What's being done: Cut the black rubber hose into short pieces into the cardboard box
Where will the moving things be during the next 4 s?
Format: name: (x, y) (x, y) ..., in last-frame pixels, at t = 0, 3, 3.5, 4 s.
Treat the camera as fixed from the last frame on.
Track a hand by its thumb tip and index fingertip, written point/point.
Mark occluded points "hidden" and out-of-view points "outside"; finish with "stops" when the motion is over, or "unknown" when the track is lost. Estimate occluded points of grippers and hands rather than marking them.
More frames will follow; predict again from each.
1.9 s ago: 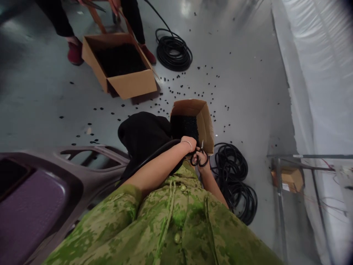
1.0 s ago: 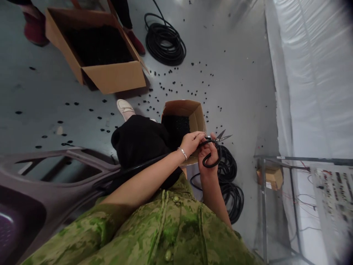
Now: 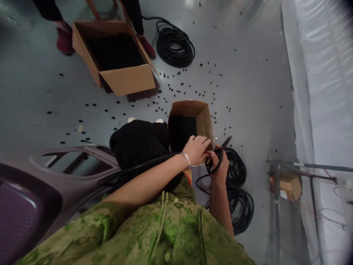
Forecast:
black-handled scissors: (220, 152) (202, 136) (203, 137) (200, 136)
black rubber hose: (175, 155) (173, 152) (172, 153) (166, 156)
left hand: (208, 152)/(212, 143) (210, 138)/(208, 134) (210, 138)/(210, 133) (213, 135)/(212, 127)

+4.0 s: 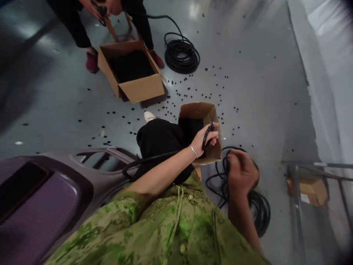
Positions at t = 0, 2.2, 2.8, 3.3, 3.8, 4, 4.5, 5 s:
black-handled scissors: (208, 133) (181, 149) (176, 152) (178, 151) (174, 145) (180, 144) (183, 147) (185, 148)
black rubber hose: (178, 153) (197, 164) (193, 164) (192, 167) (199, 160) (197, 150) (196, 148) (196, 151)
left hand: (220, 132)/(219, 125) (181, 155)/(185, 147) (176, 156)/(179, 147) (179, 158)/(180, 152) (182, 146)/(182, 141) (186, 148)/(185, 145) (182, 153)/(184, 144) (184, 155)/(188, 145)
right hand: (221, 158)/(217, 153) (198, 168)/(201, 165) (192, 169)/(191, 168) (198, 171)/(197, 168) (203, 165)/(201, 163) (200, 156)/(198, 151) (197, 152)/(195, 148) (197, 154)/(194, 149)

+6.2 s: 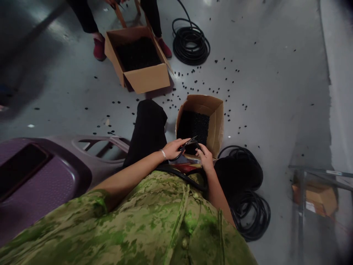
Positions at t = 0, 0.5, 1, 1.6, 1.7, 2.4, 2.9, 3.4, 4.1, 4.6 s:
left hand: (184, 151)/(191, 139) (184, 149)/(188, 144) (183, 150)/(183, 149) (183, 150)/(186, 148) (184, 150)/(187, 147) (187, 152)/(188, 150) (186, 152)/(186, 153) (190, 153)/(189, 154) stops

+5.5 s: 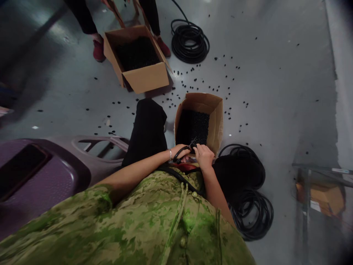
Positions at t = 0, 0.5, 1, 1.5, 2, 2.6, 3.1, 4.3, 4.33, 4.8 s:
left hand: (192, 151)/(192, 153) (191, 148)/(189, 153) (191, 149)/(193, 141) (190, 147)/(188, 137) (189, 147)/(192, 138) (189, 148)/(184, 148) (190, 148)/(187, 148) (189, 151)/(185, 148) stops

